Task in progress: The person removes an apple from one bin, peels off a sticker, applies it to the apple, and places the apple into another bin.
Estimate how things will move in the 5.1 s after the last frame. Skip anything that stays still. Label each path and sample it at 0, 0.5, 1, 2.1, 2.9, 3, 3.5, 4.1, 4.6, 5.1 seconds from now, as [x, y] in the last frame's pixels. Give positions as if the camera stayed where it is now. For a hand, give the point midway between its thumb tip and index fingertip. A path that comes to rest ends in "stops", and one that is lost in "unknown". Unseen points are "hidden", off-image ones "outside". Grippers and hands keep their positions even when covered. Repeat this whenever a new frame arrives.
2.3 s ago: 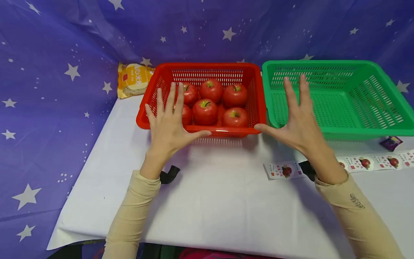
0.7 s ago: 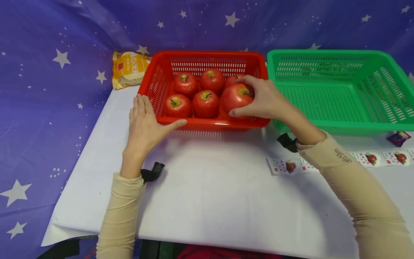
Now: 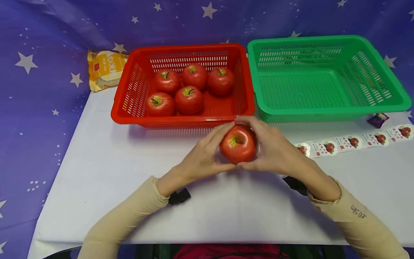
white strip of apple stickers: [340, 145] [339, 143] [339, 142] [327, 135] [310, 125] [310, 124] [310, 125] [320, 126] stops
white apple sticker: [272, 159] [272, 159] [276, 159] [271, 151] [268, 152] [269, 153] [332, 183] [277, 140] [255, 144] [255, 141]
left hand: [237, 146] [238, 154] [268, 152] [280, 145] [270, 151] [268, 154] [265, 154] [250, 148] [241, 142] [243, 128]
right hand: [236, 143] [284, 148] [286, 151] [281, 146] [279, 154] [279, 160] [329, 170] [279, 140] [258, 145] [256, 141]

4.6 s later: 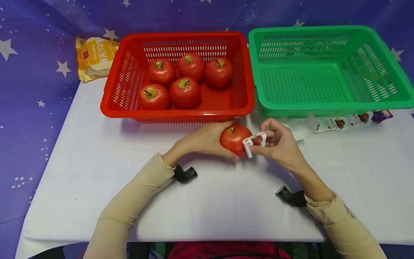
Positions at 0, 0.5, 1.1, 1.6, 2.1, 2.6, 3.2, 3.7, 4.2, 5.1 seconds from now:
red apple: [236, 141] [242, 136] [241, 135] [246, 139] [244, 140] [245, 140] [246, 142] [257, 156] [290, 148] [275, 57]
white apple sticker: [254, 142] [254, 138] [252, 134] [251, 143] [248, 141] [248, 141] [250, 145] [263, 162] [298, 165] [275, 67]
left hand: [239, 139] [242, 125] [245, 131] [246, 135] [245, 136] [243, 137] [247, 141] [259, 146] [277, 100] [273, 105]
right hand: [258, 143] [255, 139] [255, 133] [244, 128] [250, 123] [252, 122] [246, 126] [253, 148] [289, 147] [276, 52]

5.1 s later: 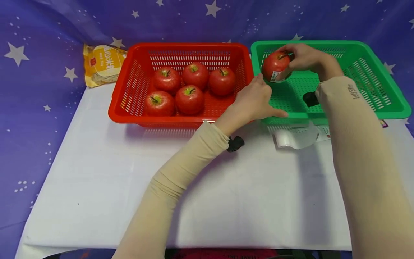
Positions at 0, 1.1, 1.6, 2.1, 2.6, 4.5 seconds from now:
red apple: [190, 100] [190, 100] [190, 100] [188, 102] [186, 89] [246, 154]
left hand: [276, 112] [240, 90] [134, 103] [133, 97] [131, 97] [246, 154]
right hand: [277, 63] [264, 38] [189, 61] [179, 101] [179, 92] [316, 139]

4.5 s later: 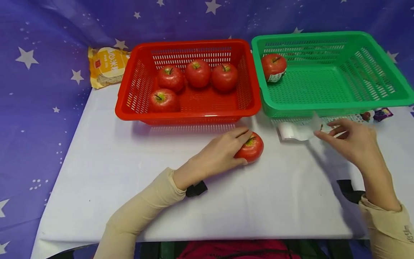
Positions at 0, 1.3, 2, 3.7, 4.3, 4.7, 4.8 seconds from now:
white strip of apple stickers: [325, 129] [324, 122] [316, 120] [315, 120] [321, 124] [318, 127] [318, 127]
white apple sticker: hidden [292, 134] [290, 133] [352, 118] [295, 122] [293, 128] [291, 127]
left hand: [249, 147] [284, 141] [286, 138] [281, 135] [290, 136] [286, 134] [282, 134]
right hand: [318, 131] [291, 139] [291, 138] [358, 116] [293, 132] [297, 127] [296, 121]

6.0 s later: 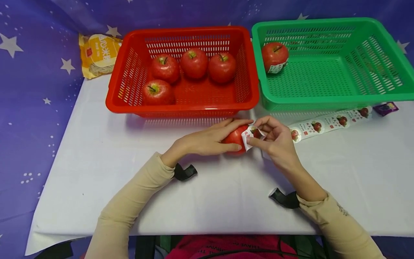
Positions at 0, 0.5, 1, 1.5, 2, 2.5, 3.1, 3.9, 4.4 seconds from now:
red apple: [237, 140] [241, 137] [240, 136] [242, 138] [242, 138] [241, 141] [249, 145] [342, 97] [333, 9]
white apple sticker: [253, 136] [251, 135] [249, 134] [244, 137] [245, 137] [245, 142] [253, 149] [343, 117] [322, 27]
left hand: [246, 136] [247, 137] [247, 132] [245, 130] [245, 132] [246, 135] [255, 132] [285, 83] [283, 93]
right hand: [251, 135] [247, 133] [247, 133] [244, 128] [247, 123] [242, 123] [243, 139] [333, 96] outside

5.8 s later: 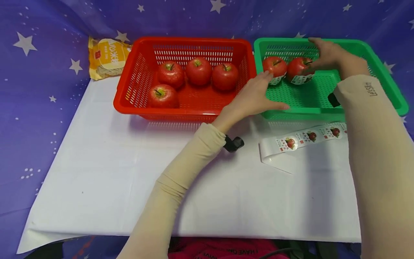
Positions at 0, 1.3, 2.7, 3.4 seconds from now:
red apple: [163, 97] [159, 99] [204, 134] [220, 143]
left hand: [278, 89] [138, 91] stops

